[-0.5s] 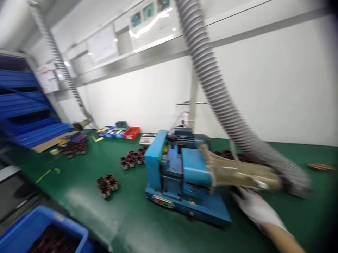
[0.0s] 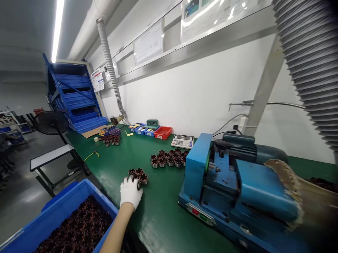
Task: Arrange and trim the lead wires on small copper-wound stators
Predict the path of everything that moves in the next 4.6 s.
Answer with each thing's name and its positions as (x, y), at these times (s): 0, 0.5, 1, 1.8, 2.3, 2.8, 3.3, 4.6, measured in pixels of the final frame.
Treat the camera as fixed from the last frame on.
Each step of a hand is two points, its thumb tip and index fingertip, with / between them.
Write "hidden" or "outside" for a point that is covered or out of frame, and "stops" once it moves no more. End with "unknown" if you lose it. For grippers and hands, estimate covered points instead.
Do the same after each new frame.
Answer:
copper-wound stator: (135, 184) (172, 223) outside outside outside outside outside outside
left hand: (139, 188)/(137, 180) (173, 229)/(171, 224) (189, 238)/(192, 231) outside/(196, 226) outside/(203, 236) outside/(202, 241) outside/(203, 221) outside

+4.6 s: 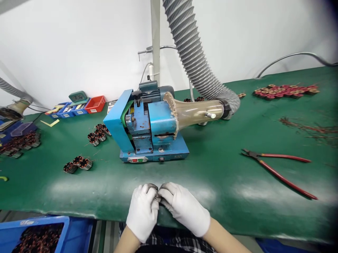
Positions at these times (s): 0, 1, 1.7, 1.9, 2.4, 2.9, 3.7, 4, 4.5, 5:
copper-wound stator: (157, 197) (148, 209) (153, 207) (149, 210) (147, 200) (142, 192) (152, 198) (152, 198) (152, 202) (152, 203)
left hand: (153, 197)/(160, 194) (154, 215)/(152, 194) (157, 218)/(155, 206) (158, 221)/(156, 202) (150, 207)/(149, 190) (150, 201)/(140, 181) (152, 206)/(151, 185) (156, 210)/(150, 183) (157, 211)/(155, 195) (158, 213)/(151, 191)
right hand: (163, 197)/(159, 197) (162, 193)/(161, 199) (163, 201)/(168, 210) (163, 198)/(165, 207) (151, 195)/(153, 200) (177, 176)/(173, 174) (159, 185)/(155, 180) (163, 202)/(157, 183) (165, 178)/(160, 174) (169, 179)/(166, 180)

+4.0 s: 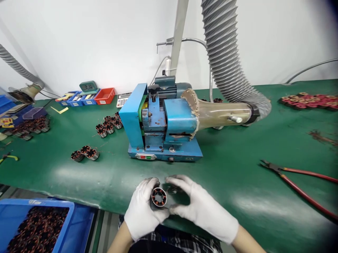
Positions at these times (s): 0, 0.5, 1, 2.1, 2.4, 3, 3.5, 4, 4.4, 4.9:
copper-wound stator: (159, 197) (158, 201) (158, 202) (156, 218) (156, 203) (157, 208) (159, 212) (156, 196) (155, 202) (153, 199)
left hand: (162, 209)/(157, 181) (163, 210)/(162, 194) (163, 213)/(158, 190) (159, 223)/(157, 200) (153, 218)/(157, 214) (168, 215)/(160, 194) (158, 216)/(163, 213) (155, 204)/(151, 199) (159, 209)/(157, 190) (154, 210)/(155, 184)
right hand: (171, 203)/(165, 182) (177, 179)/(170, 174) (178, 179)/(174, 181) (175, 210)/(178, 222) (174, 204)/(171, 212) (178, 207)/(174, 193) (173, 204)/(175, 215) (182, 207)/(168, 203) (163, 199)/(166, 206) (174, 192)/(170, 195)

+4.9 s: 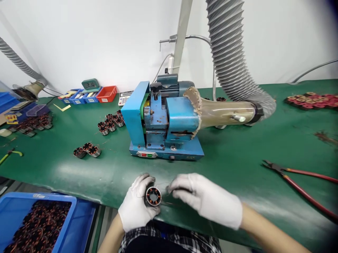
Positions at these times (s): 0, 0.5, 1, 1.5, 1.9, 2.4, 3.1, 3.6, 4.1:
copper-wound stator: (153, 196) (153, 198) (152, 197) (164, 202) (163, 209) (160, 201) (154, 200) (146, 195) (155, 199)
left hand: (154, 206)/(155, 181) (159, 207)/(158, 186) (157, 208)/(156, 186) (163, 215)/(166, 214) (164, 212)/(163, 197) (160, 210)/(161, 207) (147, 202)/(154, 187) (151, 200)/(147, 185) (165, 218)/(156, 174)
right hand: (174, 189)/(170, 192) (169, 196)/(173, 206) (165, 198)/(158, 194) (173, 200)/(179, 212) (177, 192)/(171, 198) (170, 194)/(176, 208) (162, 195)/(171, 199) (181, 187)/(181, 194) (160, 201)/(149, 185)

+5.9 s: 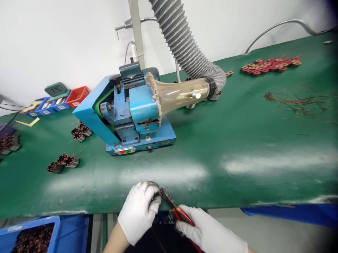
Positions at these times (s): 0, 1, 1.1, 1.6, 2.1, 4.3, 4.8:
red-handled cutting pliers: (177, 212) (171, 207) (172, 207) (173, 216) (166, 210) (248, 130) (248, 130)
copper-wound stator: (156, 196) (132, 185) (133, 185) (144, 189) (148, 192) hidden hidden
copper-wound stator: (73, 162) (73, 162) (73, 162) (73, 162) (73, 162) (73, 162) (74, 169)
left hand: (157, 198)/(161, 194) (146, 214)/(150, 196) (145, 209)/(151, 191) (147, 199)/(149, 187) (145, 194)/(151, 191) unknown
right hand: (175, 221)/(174, 222) (169, 224)/(163, 213) (172, 226)/(164, 214) (182, 241)/(173, 230) (166, 223)/(162, 221) (181, 115)/(180, 111) unknown

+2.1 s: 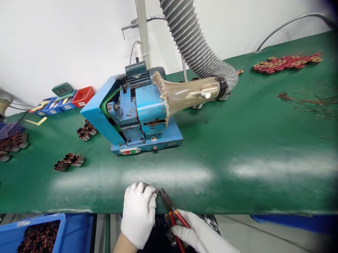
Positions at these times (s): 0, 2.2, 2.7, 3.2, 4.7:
red-handled cutting pliers: (172, 213) (261, 132) stops
copper-wound stator: (78, 161) (78, 161) (79, 168) (128, 182) (141, 191)
right hand: (172, 227)/(168, 224) (188, 115)/(186, 111) unknown

